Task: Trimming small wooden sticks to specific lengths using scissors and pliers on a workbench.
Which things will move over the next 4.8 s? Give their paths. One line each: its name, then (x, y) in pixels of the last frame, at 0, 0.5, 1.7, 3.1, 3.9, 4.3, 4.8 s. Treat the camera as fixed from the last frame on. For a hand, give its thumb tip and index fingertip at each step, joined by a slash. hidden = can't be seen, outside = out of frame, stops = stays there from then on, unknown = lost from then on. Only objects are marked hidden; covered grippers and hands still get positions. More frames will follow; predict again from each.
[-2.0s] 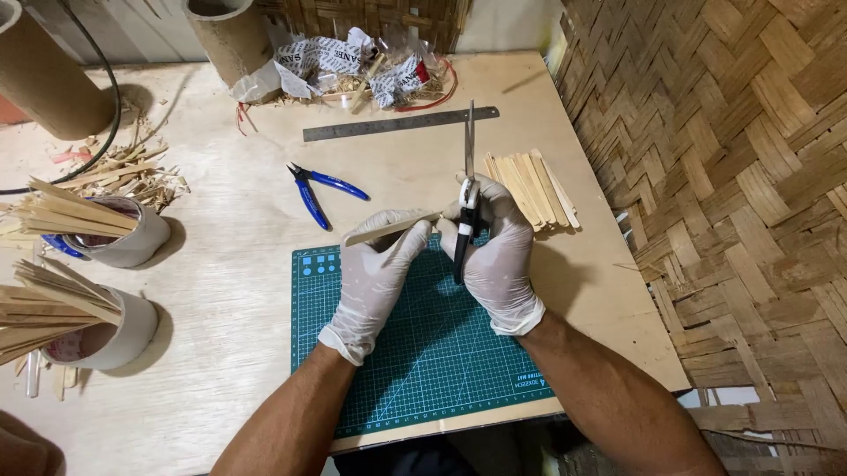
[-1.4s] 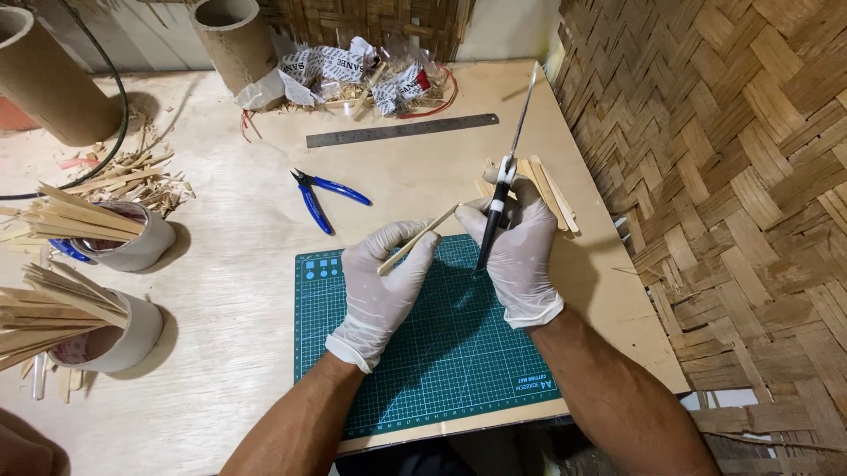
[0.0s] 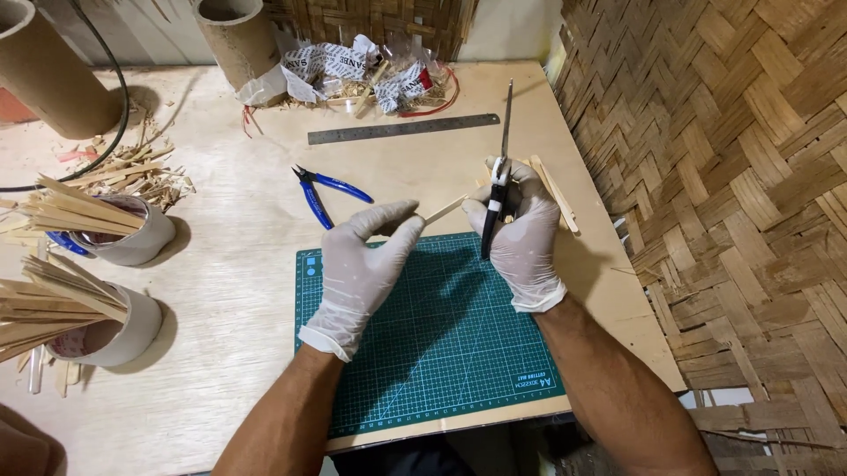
black and white scissors: (499, 178) (492, 184) (469, 177) (425, 301) stops
blue-handled cutting pliers: (322, 190) (322, 190) (322, 190) (322, 190) (345, 181) (359, 175) (400, 213)
flat wooden craft stick: (431, 218) (422, 219) (400, 204) (286, 168) (298, 172) (304, 174) (352, 176)
left hand: (423, 221)/(414, 202) (429, 227)/(428, 208) (404, 214)/(412, 200) (288, 160)/(307, 162) (313, 163)/(314, 179) (315, 173)/(326, 189) (356, 184)/(355, 156)
right hand: (462, 201)/(490, 160) (454, 206)/(480, 165) (439, 214)/(465, 178) (455, 335)/(445, 297) (329, 214)/(340, 196) (403, 162)/(360, 173) (410, 243)/(398, 199)

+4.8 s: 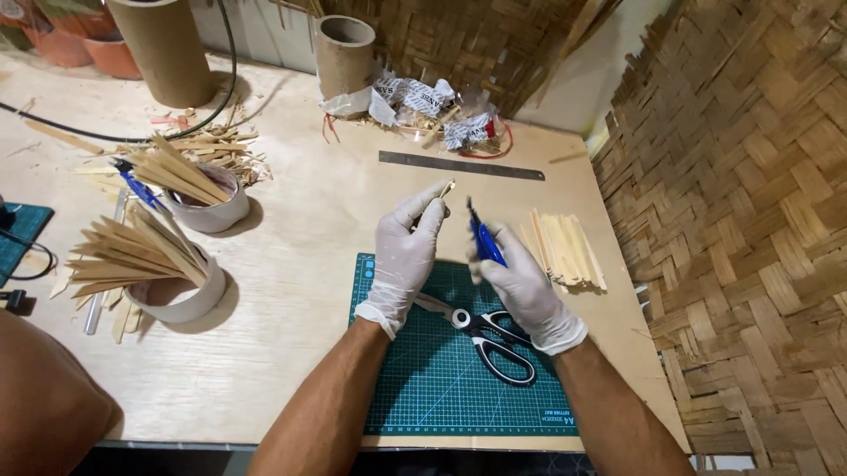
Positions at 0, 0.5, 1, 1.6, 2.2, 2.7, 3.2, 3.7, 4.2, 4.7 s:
flat wooden craft stick: (441, 196) (453, 212) (461, 218) (460, 239) (445, 242) (438, 240) (441, 242) (444, 223) (443, 222) (434, 243)
left hand: (443, 204)/(447, 179) (455, 214)/(452, 194) (467, 215)/(462, 196) (474, 225)/(466, 201) (456, 222)/(449, 206) (450, 216)/(446, 205) (452, 219)/(448, 208) (452, 221)/(450, 209) (450, 223)/(446, 208) (445, 222)/(442, 213)
right hand: (477, 266)/(471, 225) (466, 262)/(490, 216) (468, 258)/(491, 212) (469, 256)/(489, 213) (455, 247)/(467, 217) (458, 246)/(470, 215) (467, 253)/(481, 214) (477, 254)/(492, 207) (483, 252)/(492, 208) (471, 248)/(480, 211)

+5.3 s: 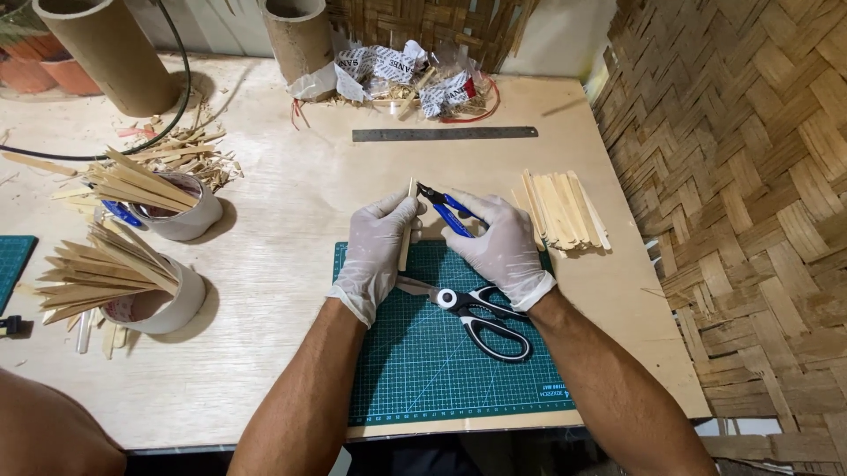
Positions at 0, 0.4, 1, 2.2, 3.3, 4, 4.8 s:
blue-handled cutting pliers: (447, 208) (450, 206) (452, 203) (449, 210) (498, 225) (476, 238) (430, 88)
flat wooden craft stick: (406, 226) (409, 226) (412, 226) (404, 226) (385, 192) (342, 177) (330, 174)
left hand: (418, 197)/(416, 187) (419, 199)/(417, 187) (422, 200)/(420, 187) (413, 207)/(412, 192) (406, 192)/(413, 186) (360, 174)/(366, 163) (342, 166)/(361, 182)
right hand: (443, 229)/(447, 188) (454, 227)/(456, 183) (453, 228)/(455, 179) (429, 231)/(439, 202) (485, 260)/(491, 244) (485, 265)/(484, 253) (429, 103)/(418, 66)

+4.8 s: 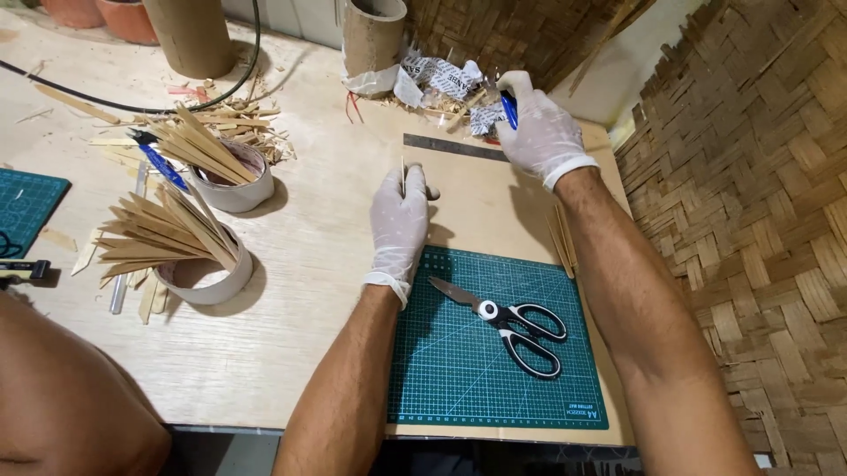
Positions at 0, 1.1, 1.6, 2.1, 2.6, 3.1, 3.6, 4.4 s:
blue-handled cutting pliers: (510, 110) (552, 249) (597, 260) (618, 259) (720, 235) (635, 243) (632, 241) (659, 237)
flat wooden craft stick: (402, 172) (433, 189) (412, 196) hidden hidden hidden hidden hidden
left hand: (417, 167)/(429, 185) (444, 173)/(438, 164) (409, 173)/(410, 175) (180, 113)/(178, 107) (246, 106)/(219, 110) (495, 231)/(496, 227) (481, 228)/(482, 220) (487, 233)/(487, 222)
right hand: (505, 124)/(502, 88) (510, 267)/(515, 239) (549, 250)/(564, 221) (554, 247)/(573, 216) (652, 229)/(673, 215) (590, 257)/(601, 241) (597, 254)/(600, 239) (617, 247)/(620, 232)

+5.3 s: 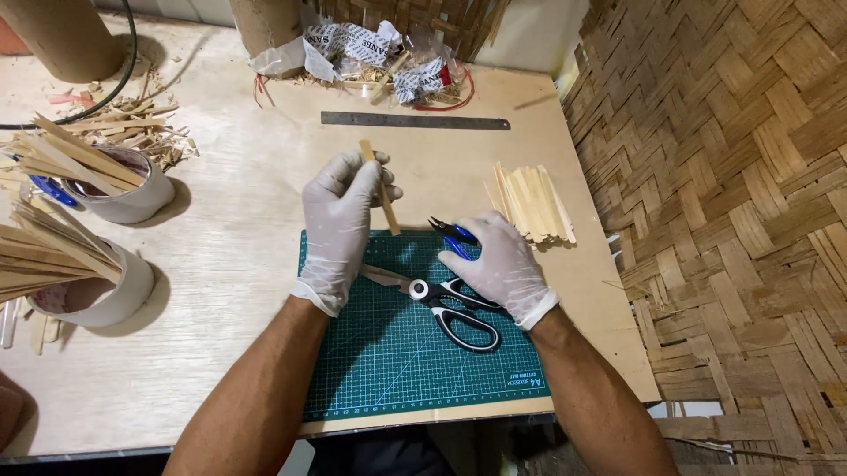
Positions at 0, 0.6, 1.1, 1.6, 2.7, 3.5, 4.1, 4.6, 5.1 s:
black and white scissors: (430, 295) (430, 295) (430, 292) (458, 246) (522, 180) (437, 230) stops
flat wooden craft stick: (380, 188) (360, 146) (324, 156) (304, 140) (472, 231) (365, 150) (366, 150) (369, 156) (372, 156)
left hand: (382, 163)/(388, 155) (365, 153)/(365, 139) (309, 131)/(319, 113) (298, 126)/(295, 119) (468, 258)/(466, 259) (406, 175)/(400, 185) (408, 174)/(402, 185) (412, 179)/(407, 190) (412, 181)/(409, 191)
right hand: (440, 257)/(452, 225) (464, 320)/(467, 285) (456, 326)/(456, 290) (477, 284)/(462, 250) (483, 216)/(504, 178) (431, 286)/(423, 241) (424, 283)/(421, 240) (425, 277)/(426, 239) (426, 275)/(425, 240)

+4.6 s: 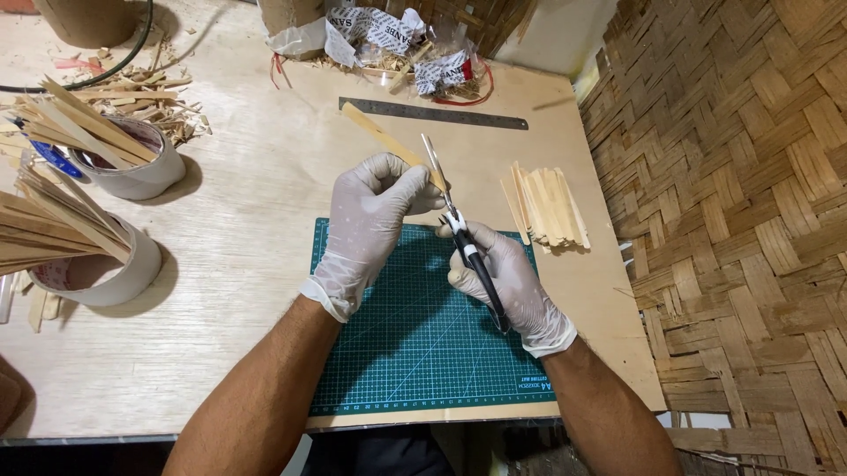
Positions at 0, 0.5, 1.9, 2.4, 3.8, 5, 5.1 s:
black and white scissors: (458, 226) (458, 226) (460, 227) (465, 226) (456, 245) stops
flat wooden craft stick: (393, 144) (395, 145) (398, 146) (408, 132) (409, 125) (401, 131) (401, 129)
left hand: (435, 171)/(429, 183) (435, 174)/(431, 184) (437, 175)/(432, 187) (445, 173)/(440, 157) (416, 168)/(430, 159) (405, 160)/(430, 158) (398, 157)/(432, 158)
right hand: (440, 273)/(441, 234) (441, 271)/(440, 236) (442, 265)/(445, 237) (455, 263)/(446, 244) (466, 294)/(424, 276) (443, 286)/(434, 289) (445, 282)/(437, 288)

